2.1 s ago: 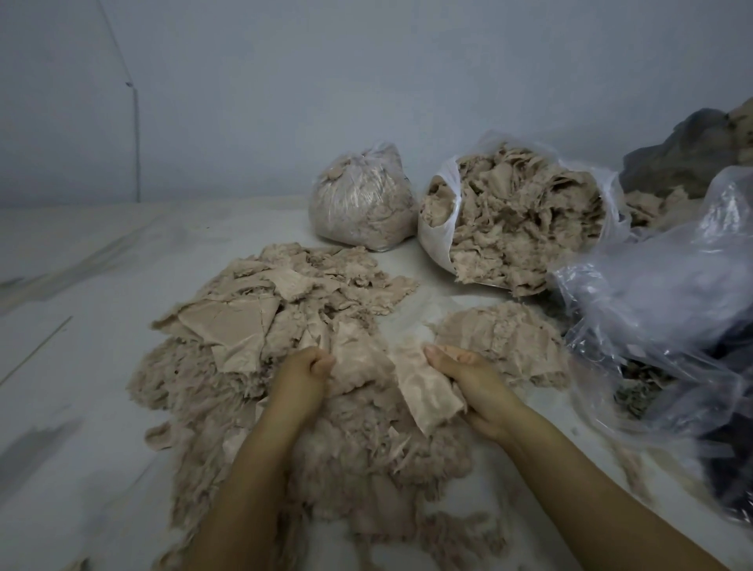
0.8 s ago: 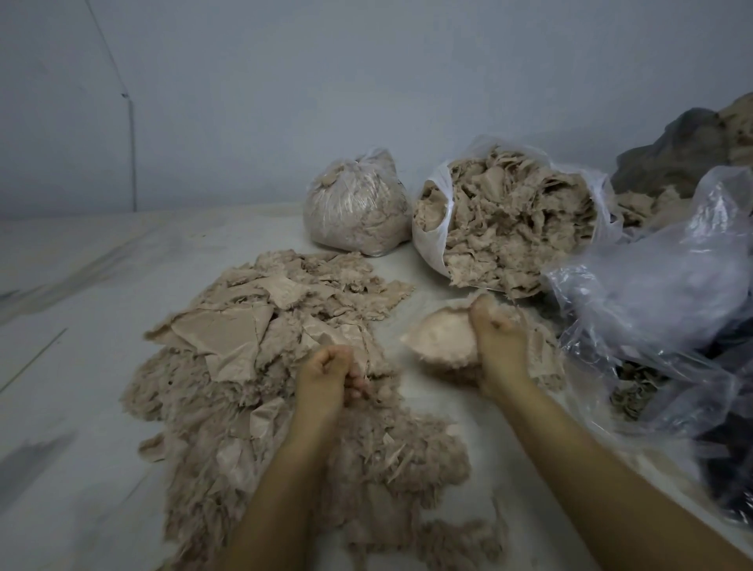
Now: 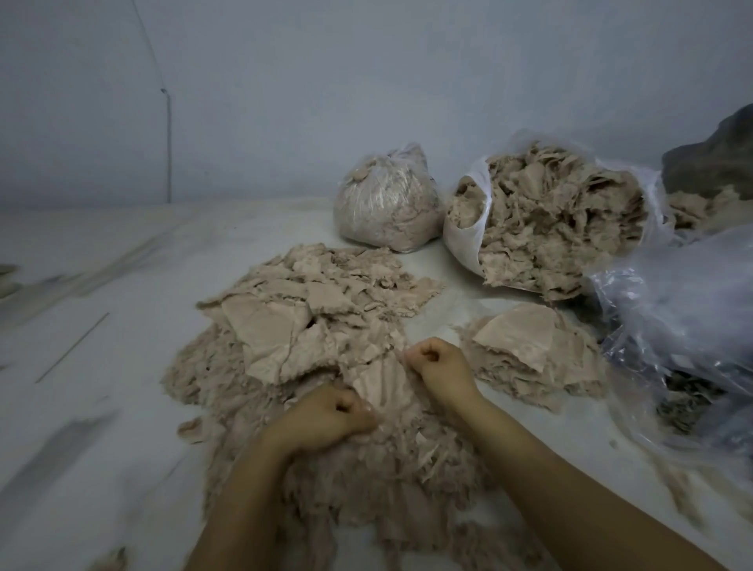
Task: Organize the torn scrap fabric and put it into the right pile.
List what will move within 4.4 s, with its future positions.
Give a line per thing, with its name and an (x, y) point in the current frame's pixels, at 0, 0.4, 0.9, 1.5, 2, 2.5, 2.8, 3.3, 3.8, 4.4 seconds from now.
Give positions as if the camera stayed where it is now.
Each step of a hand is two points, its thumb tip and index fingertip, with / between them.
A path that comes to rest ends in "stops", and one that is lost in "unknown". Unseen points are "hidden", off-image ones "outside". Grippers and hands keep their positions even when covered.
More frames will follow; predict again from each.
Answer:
beige fabric scrap: (379, 383) (385, 373) (402, 412) (411, 416) (434, 416) (446, 419) (419, 418) (446, 401) (519, 334) (519, 334)
left hand: (381, 418)/(352, 432) (368, 368)/(365, 385) (395, 369)/(394, 364) (411, 373)/(409, 380) (421, 356)/(424, 364) (455, 368)/(453, 378) (427, 366)/(429, 375) (424, 354)/(430, 370) (436, 422)/(438, 404) (426, 381)/(428, 400)
right hand: (404, 351)/(411, 362) (376, 407)/(387, 405) (446, 393)/(441, 392) (420, 394)/(409, 390) (445, 380)/(440, 385) (462, 366)/(449, 372) (508, 363)/(503, 387) (467, 357)/(464, 369) (486, 350)/(492, 354) (489, 387)/(506, 411)

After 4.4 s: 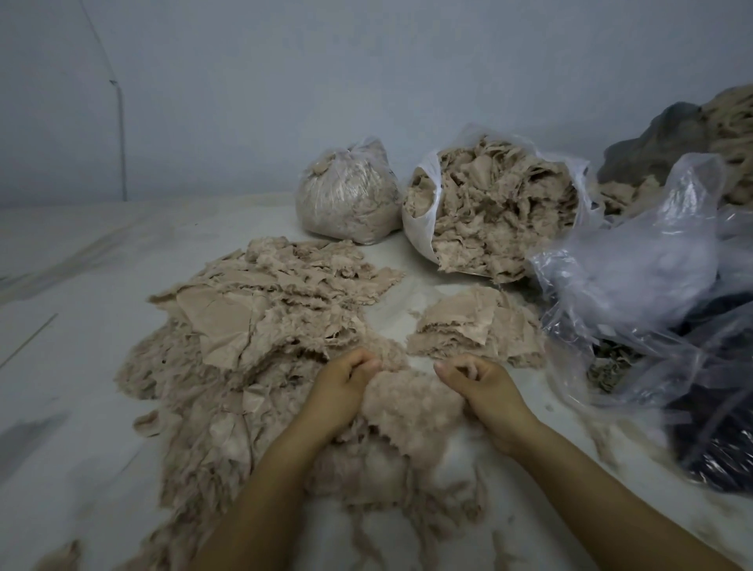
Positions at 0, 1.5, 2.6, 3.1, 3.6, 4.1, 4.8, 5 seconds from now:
beige fabric scrap: (412, 412) (425, 401) (390, 358) (437, 323) (471, 307) stops
beige fabric scrap: hidden hidden hidden hidden (367, 393) (379, 368) (377, 394) (377, 395)
left hand: (378, 359)/(379, 376) (416, 352)/(417, 364) (363, 320)/(376, 328) (377, 315)/(382, 342) (356, 370)/(355, 377) (348, 344)/(361, 356) (357, 334)/(348, 358) (338, 337)/(340, 356)
right hand: (434, 360)/(448, 379) (432, 353)/(433, 377) (418, 373)/(409, 402) (455, 288)/(454, 291) (362, 414)/(362, 376) (403, 334)/(397, 359) (393, 377)/(388, 381) (390, 376)/(397, 397)

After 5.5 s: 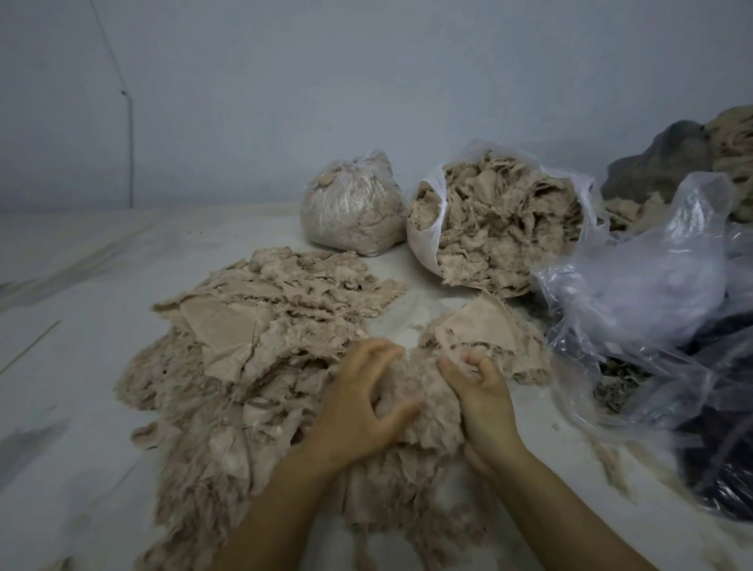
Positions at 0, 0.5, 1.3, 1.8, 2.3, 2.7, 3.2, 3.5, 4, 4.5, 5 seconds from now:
beige fabric scrap: (421, 400) (390, 397) (391, 418) (383, 389) (414, 402) (428, 379) (440, 374) (399, 365) (469, 309) (487, 326) (487, 326)
left hand: (426, 392)/(407, 341) (393, 405)/(406, 412) (388, 367)/(404, 402) (364, 346)/(384, 363) (400, 350)/(418, 374) (374, 367)/(382, 388) (437, 350)/(430, 352) (404, 334)/(413, 337) (397, 337)/(402, 338) (379, 372)/(366, 389) (373, 376)/(387, 371)
right hand: (436, 358)/(441, 350) (398, 412)/(411, 359) (462, 364)/(464, 392) (416, 426)/(418, 441) (421, 375)/(435, 414) (448, 351)/(440, 356) (445, 328)/(426, 344) (478, 379)/(451, 409) (490, 288)/(490, 292) (463, 405)/(465, 412) (409, 358)/(422, 351)

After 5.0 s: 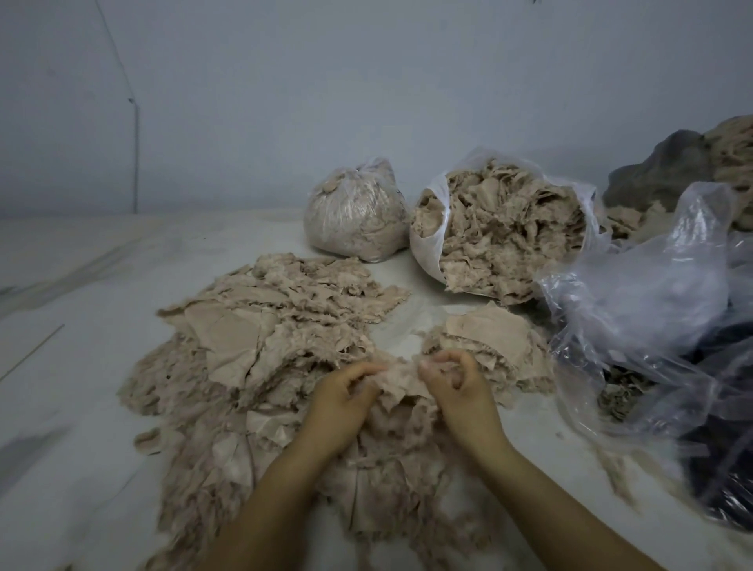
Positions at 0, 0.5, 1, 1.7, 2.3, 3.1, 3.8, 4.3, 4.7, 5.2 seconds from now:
beige fabric scrap: (398, 386) (412, 396) (420, 411) (440, 441) (436, 412) (484, 333) stops
beige fabric scrap: hidden hidden hidden hidden (367, 427) (377, 418) (399, 429) (376, 405) (401, 412) (406, 404)
left hand: (377, 382)/(392, 377) (373, 360)/(374, 381) (412, 389)/(412, 403) (423, 408)/(436, 418) (362, 368)/(357, 399) (372, 358)/(378, 385) (413, 400)/(414, 405) (378, 379)/(388, 396) (390, 373)/(397, 385) (382, 372)/(380, 397)
right hand: (414, 364)/(426, 357) (451, 364)/(452, 385) (430, 373)/(423, 396) (425, 381)/(405, 402) (435, 365)/(431, 380) (397, 373)/(405, 367) (406, 372)/(401, 392) (452, 395)/(449, 404) (420, 381)/(424, 413) (426, 359)/(419, 376)

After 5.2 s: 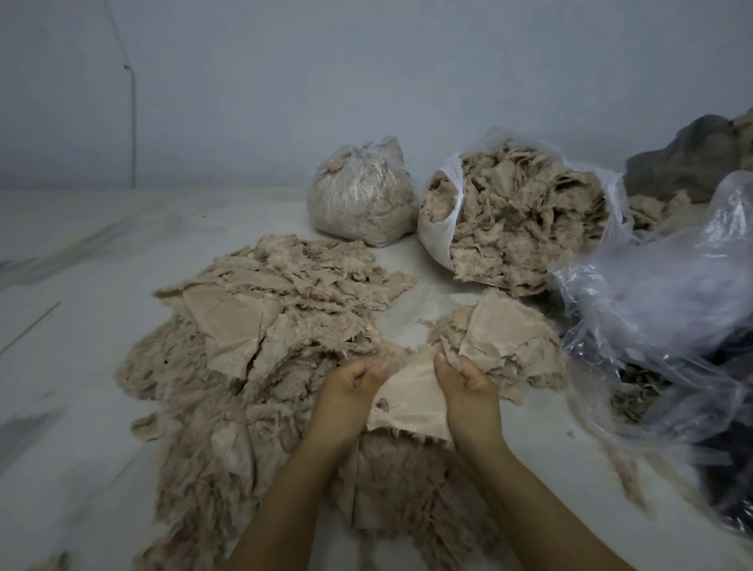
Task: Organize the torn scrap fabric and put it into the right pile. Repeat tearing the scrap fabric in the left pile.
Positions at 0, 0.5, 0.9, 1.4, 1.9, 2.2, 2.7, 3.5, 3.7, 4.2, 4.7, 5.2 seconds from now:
beige fabric scrap: (414, 400) (473, 343) (513, 330) stops
beige fabric scrap: hidden hidden hidden hidden (399, 462) (397, 461) (412, 455) (439, 423) (434, 427) (420, 428) (386, 397) (427, 400)
left hand: (389, 365)/(386, 392) (359, 362)/(355, 395) (360, 426)/(379, 418) (394, 412)/(403, 404) (408, 395)/(413, 364) (395, 376)/(393, 396) (407, 412)/(405, 402) (415, 398)/(391, 421) (436, 385)/(426, 419) (429, 403)/(419, 420) (381, 349)/(378, 373) (411, 366)/(409, 395)
right hand: (435, 353)/(428, 371) (486, 297)/(474, 320) (401, 432)/(428, 435) (435, 425)/(454, 430) (425, 412)/(415, 409) (443, 413)/(457, 422) (442, 388)/(440, 398) (466, 370)/(458, 395) (454, 372)/(435, 389) (460, 369)/(442, 399) (467, 507)/(484, 513) (439, 354)/(451, 380)

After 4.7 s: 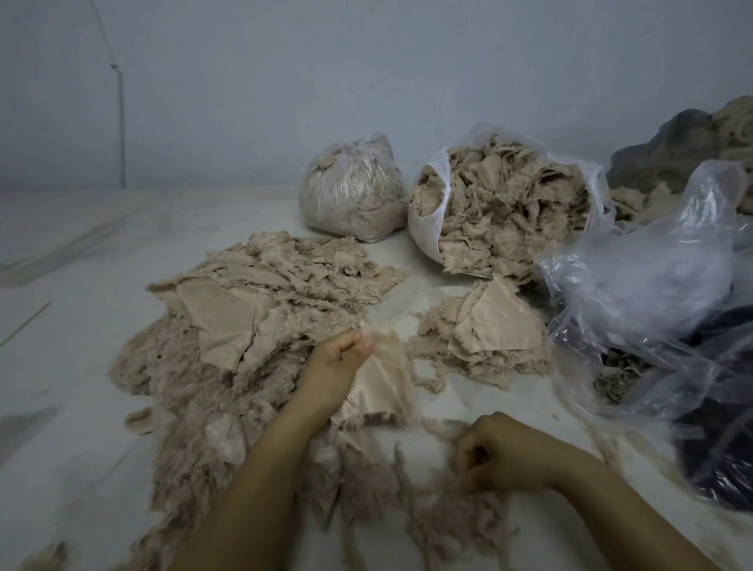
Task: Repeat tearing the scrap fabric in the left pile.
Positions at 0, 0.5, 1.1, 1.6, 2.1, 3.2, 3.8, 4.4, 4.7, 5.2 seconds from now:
beige fabric scrap: (376, 383) (416, 384) (434, 348) (474, 310) (476, 303) (484, 305) stops
beige fabric scrap: hidden hidden hidden hidden hidden (382, 413) (381, 445) stops
beige fabric scrap: hidden hidden hidden hidden hidden hidden (388, 382) (393, 377) (409, 385) (419, 398)
left hand: (371, 338)/(368, 360) (400, 353)/(398, 381) (458, 393)/(434, 366) (406, 380)/(407, 401) (359, 392)/(377, 370) (382, 392)/(338, 424) (374, 359)/(384, 347) (398, 389)/(385, 328) (393, 339)/(392, 353) (418, 349)/(412, 360)
right hand: (456, 487)/(472, 490) (428, 341)/(439, 366) (433, 309)/(430, 334) (486, 272)/(491, 291) (474, 312)/(483, 297) (385, 359)/(394, 378) (375, 415)/(394, 406) (397, 360)/(412, 358) (400, 357)/(405, 342) (411, 329)/(414, 339)

